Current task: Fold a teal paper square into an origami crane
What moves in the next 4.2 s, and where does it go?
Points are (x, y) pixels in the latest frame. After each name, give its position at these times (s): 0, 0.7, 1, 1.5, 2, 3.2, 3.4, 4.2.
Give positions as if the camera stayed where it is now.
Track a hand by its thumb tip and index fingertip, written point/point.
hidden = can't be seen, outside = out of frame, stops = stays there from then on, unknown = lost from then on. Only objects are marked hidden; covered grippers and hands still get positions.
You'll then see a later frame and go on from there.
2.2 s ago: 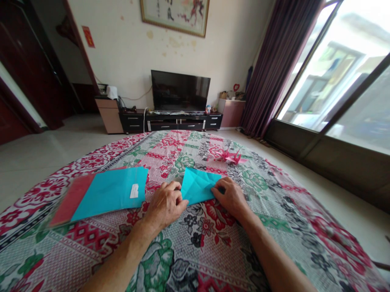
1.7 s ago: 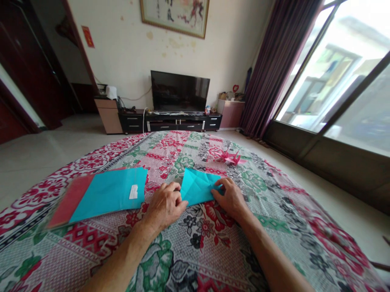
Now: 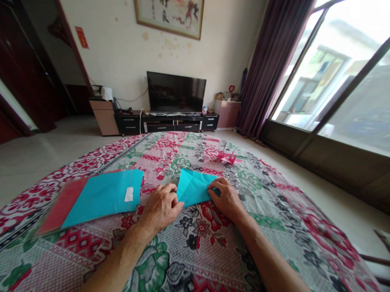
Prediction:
left hand: (181, 201)/(175, 208) (181, 202)/(175, 209) (180, 202)/(175, 209) (181, 202)/(175, 208) (172, 201)/(173, 210) (173, 204)/(172, 209) (172, 205)/(174, 207) (169, 202)/(174, 207)
right hand: (210, 190)/(207, 190) (201, 195)/(206, 189) (206, 193)/(206, 189) (195, 199)/(187, 200) (195, 198)/(190, 200) (194, 204)/(186, 206) (186, 202)/(187, 206) (182, 204)/(186, 203)

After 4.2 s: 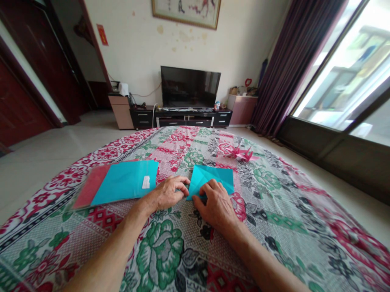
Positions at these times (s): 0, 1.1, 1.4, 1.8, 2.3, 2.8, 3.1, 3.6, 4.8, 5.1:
left hand: (183, 193)/(188, 198) (180, 193)/(189, 197) (192, 196)/(190, 197) (192, 197)/(189, 198) (192, 196)/(189, 198) (182, 188)/(196, 178) (183, 192)/(199, 188) (187, 191)/(198, 186) (190, 194)/(194, 197) (188, 195)/(192, 195)
right hand: (196, 196)/(200, 195) (190, 199)/(199, 194) (202, 193)/(200, 194) (214, 192)/(213, 191) (233, 186)/(230, 182) (232, 189)/(227, 186) (237, 188)/(229, 185) (220, 193)/(218, 189) (209, 208)/(205, 197) (211, 205)/(209, 205)

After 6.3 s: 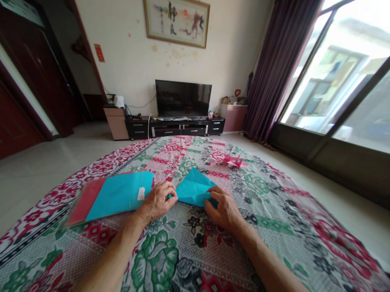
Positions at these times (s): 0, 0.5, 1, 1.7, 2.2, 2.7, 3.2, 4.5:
left hand: (176, 196)/(176, 200) (177, 197)/(177, 202) (176, 200)/(176, 203) (178, 201)/(177, 206) (186, 201)/(181, 205) (192, 203)/(188, 206) stops
right hand: (207, 201)/(208, 205) (206, 198)/(206, 197) (206, 195)/(207, 200) (208, 195)/(209, 198) (208, 197)/(210, 199) (210, 195)/(210, 199) (210, 195)/(210, 198) (215, 198)/(218, 196)

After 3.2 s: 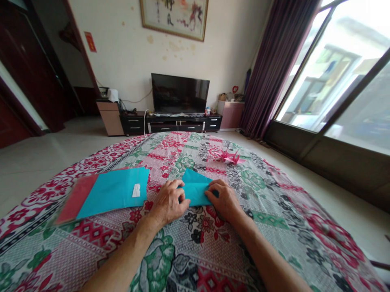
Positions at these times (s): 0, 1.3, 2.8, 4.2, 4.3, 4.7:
left hand: (187, 198)/(183, 203) (186, 197)/(182, 202) (179, 196)/(188, 199) (188, 208)/(196, 200) (188, 209)/(196, 195) (188, 209)/(195, 195)
right hand: (207, 191)/(207, 194) (212, 194)/(215, 192) (206, 191)/(202, 189) (203, 202)/(201, 191) (209, 200)/(203, 187) (211, 195)/(208, 183)

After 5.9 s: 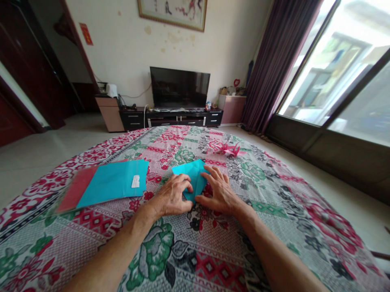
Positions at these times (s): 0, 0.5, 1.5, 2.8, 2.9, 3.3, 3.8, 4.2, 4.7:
teal origami paper square: (193, 176) (193, 176) (193, 177) (193, 172) (194, 168) (199, 154) (203, 150) stops
left hand: (187, 201)/(192, 193) (187, 201)/(192, 194) (188, 187)/(193, 187) (187, 191)/(201, 186) (185, 179)/(193, 167) (185, 161)/(187, 167) (193, 170)/(191, 169) (188, 167)/(189, 167) (188, 167)/(188, 168)
right hand: (197, 199)/(199, 176) (196, 200)/(197, 176) (195, 200)/(196, 175) (204, 169)/(203, 172) (203, 166)/(202, 167) (210, 157)/(213, 159) (212, 157)/(215, 158) (210, 159)/(212, 160) (210, 160)/(212, 160)

